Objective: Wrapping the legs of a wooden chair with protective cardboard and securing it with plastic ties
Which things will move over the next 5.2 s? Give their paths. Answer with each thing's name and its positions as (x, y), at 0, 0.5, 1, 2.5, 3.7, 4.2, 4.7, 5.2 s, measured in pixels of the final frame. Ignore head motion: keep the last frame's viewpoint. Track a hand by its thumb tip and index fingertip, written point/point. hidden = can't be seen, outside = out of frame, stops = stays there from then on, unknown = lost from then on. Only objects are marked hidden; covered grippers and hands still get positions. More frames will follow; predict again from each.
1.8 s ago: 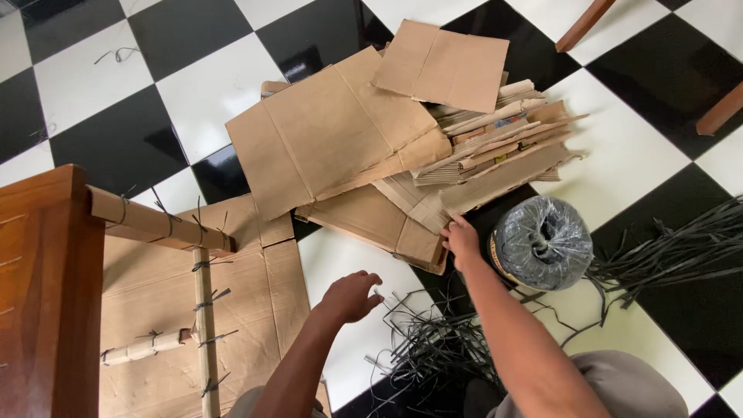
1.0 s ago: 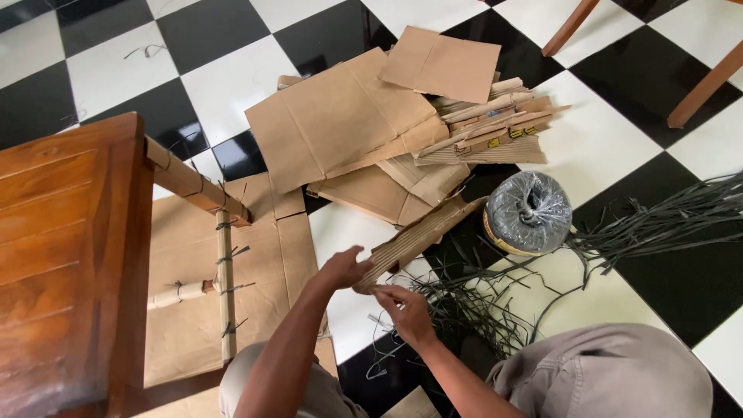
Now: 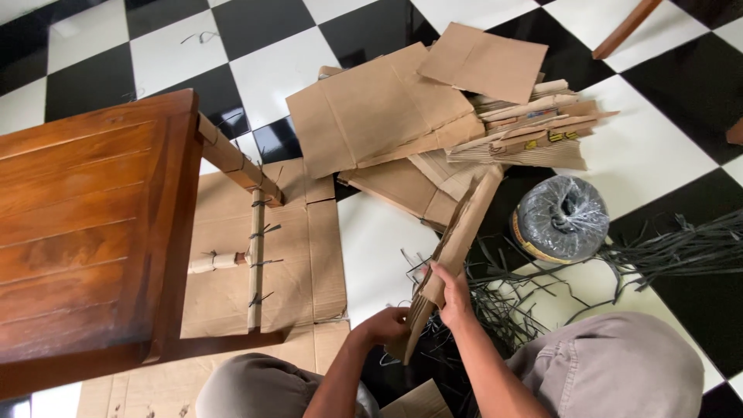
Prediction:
brown cardboard wrapping piece: (450, 255) (460, 232) (520, 209) (398, 272) (290, 320) (241, 337) (231, 336) (223, 334)
narrow corrugated cardboard strip: hidden (436, 258) (426, 275) (407, 218) stops
left hand: (409, 327)/(419, 322) (379, 307)/(387, 304) (359, 310)/(366, 304) (385, 259)/(383, 247) (282, 349)/(257, 334) (226, 370)/(197, 359) (213, 349)/(173, 341) (215, 329)/(187, 331)
right hand: (431, 265)/(444, 258) (433, 252)/(457, 243) (491, 227)/(498, 229) (419, 259)/(407, 257) (290, 358)/(296, 316) (245, 368)/(243, 316) (240, 343)/(238, 317) (242, 347)/(245, 337)

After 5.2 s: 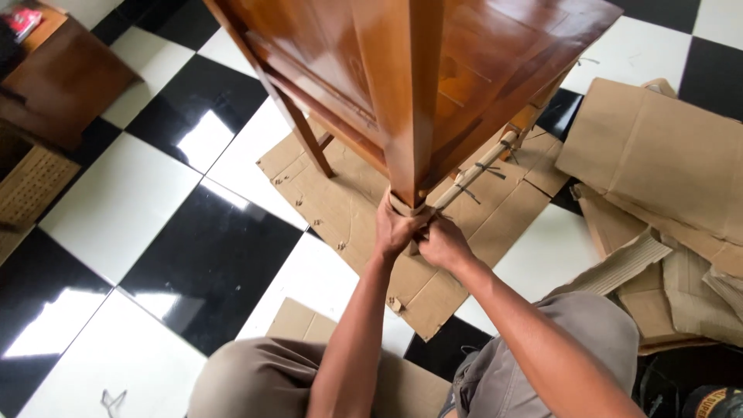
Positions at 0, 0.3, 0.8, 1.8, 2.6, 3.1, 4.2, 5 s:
brown cardboard wrapping piece: (407, 214) (418, 226) (437, 237) (442, 224) stops
black plastic tie: hidden hidden hidden hidden (562, 350) (574, 350) (576, 316) (502, 277)
left hand: (437, 214)/(415, 194) (444, 229)/(425, 205) (445, 235)/(432, 210) (530, 353)/(526, 338) (536, 370)/(535, 347) (534, 350)/(537, 337) (572, 308)/(568, 310) (491, 260)/(485, 267)
right hand: (421, 238)/(422, 232) (425, 241)/(428, 234) (460, 277)/(463, 264) (545, 372)/(554, 371) (570, 362)/(585, 349) (607, 359)/(608, 358) (605, 337)/(614, 336) (517, 286)/(515, 293)

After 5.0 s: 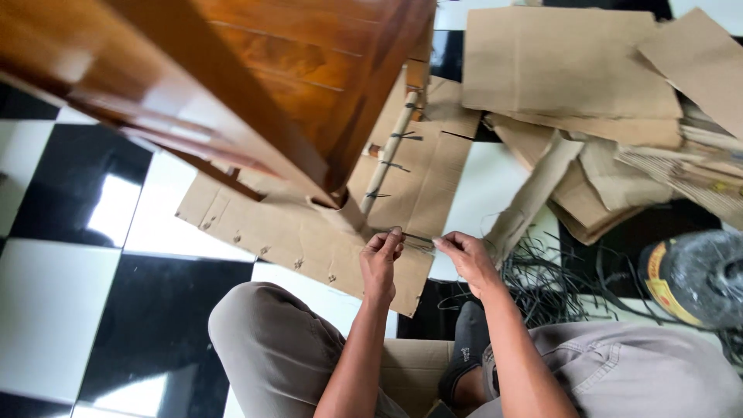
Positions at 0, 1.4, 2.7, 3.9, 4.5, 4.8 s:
brown cardboard wrapping piece: (344, 218) (331, 224) (326, 237) (309, 233) stops
black plastic tie: (418, 239) (346, 214) (329, 228) (305, 233) (329, 235) (329, 242)
left hand: (400, 229)/(399, 237) (351, 225)/(313, 205) (308, 203)/(318, 194) (293, 232)/(298, 224) (316, 239)/(317, 238) (323, 243)/(328, 244)
right hand: (436, 241)/(437, 247) (350, 209)/(349, 209) (307, 240)/(322, 207) (306, 226)/(332, 218) (339, 234)/(340, 231) (336, 249)/(336, 251)

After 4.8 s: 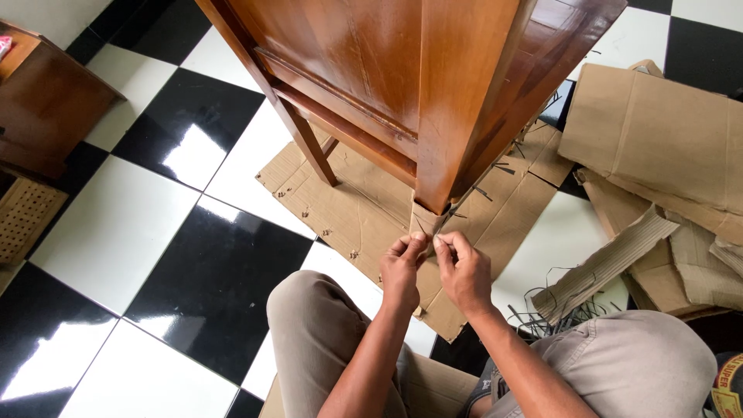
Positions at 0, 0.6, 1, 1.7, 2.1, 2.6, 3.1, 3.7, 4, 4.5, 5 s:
left hand: (423, 233)/(424, 235) (433, 245)/(433, 244) (440, 247)/(437, 246) (435, 253)/(435, 243) (432, 241)/(433, 244) (432, 237)/(432, 240) (433, 246)/(432, 247) (413, 230)/(429, 231) (408, 228)/(431, 239) (432, 252)/(430, 243) (417, 229)/(416, 232)
right hand: (438, 242)/(435, 244) (430, 271)/(430, 273) (451, 235)/(447, 230) (439, 242)/(432, 237) (444, 249)/(441, 248) (443, 250)/(440, 232) (439, 239)/(429, 238) (435, 240)/(432, 243) (439, 242)/(441, 238) (437, 245)/(434, 243) (447, 228)/(448, 228)

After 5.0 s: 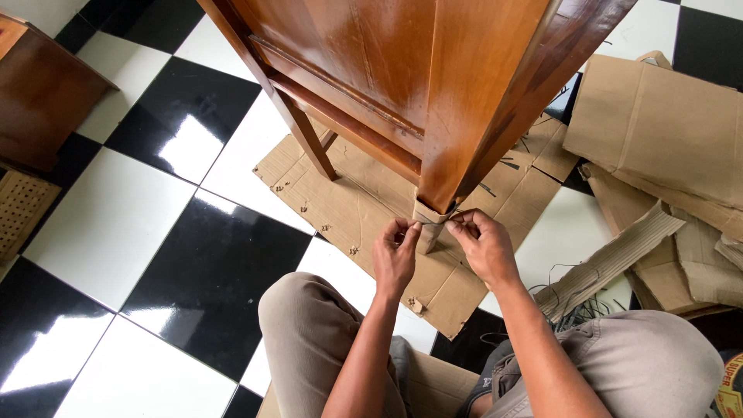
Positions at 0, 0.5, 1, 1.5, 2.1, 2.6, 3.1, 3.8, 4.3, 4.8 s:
left hand: (419, 226)/(417, 229) (429, 242)/(440, 240) (432, 244)/(434, 241) (429, 236)/(436, 234) (442, 234)/(446, 232) (442, 241)/(446, 235) (428, 249)/(437, 236) (427, 234)/(429, 227) (432, 229)/(434, 232) (434, 230)/(438, 232)
right hand: (449, 225)/(450, 225) (452, 231)/(450, 232) (462, 236)/(450, 234) (462, 230)/(453, 224) (446, 239)/(440, 233) (440, 229)/(444, 226) (440, 227)/(438, 229) (438, 232)/(433, 231) (441, 230)/(435, 228) (445, 230)/(446, 228)

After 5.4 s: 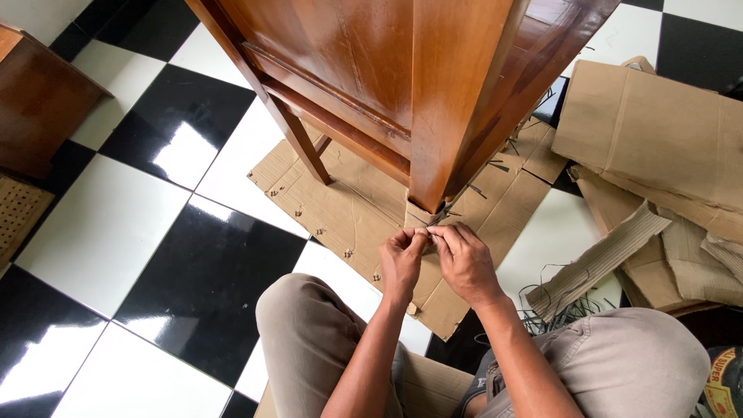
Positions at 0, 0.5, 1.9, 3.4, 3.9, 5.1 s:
black plastic tie: hidden hidden hidden hidden (511, 313) (563, 267)
left hand: (427, 234)/(431, 235) (427, 243)/(426, 232) (408, 220)/(416, 222) (474, 292)/(472, 283) (490, 306)/(487, 301) (547, 284)/(547, 286)
right hand: (435, 235)/(427, 232) (435, 239)/(428, 235) (450, 249)/(452, 250) (546, 274)/(541, 272) (532, 323)/(535, 322) (608, 286)/(600, 278)

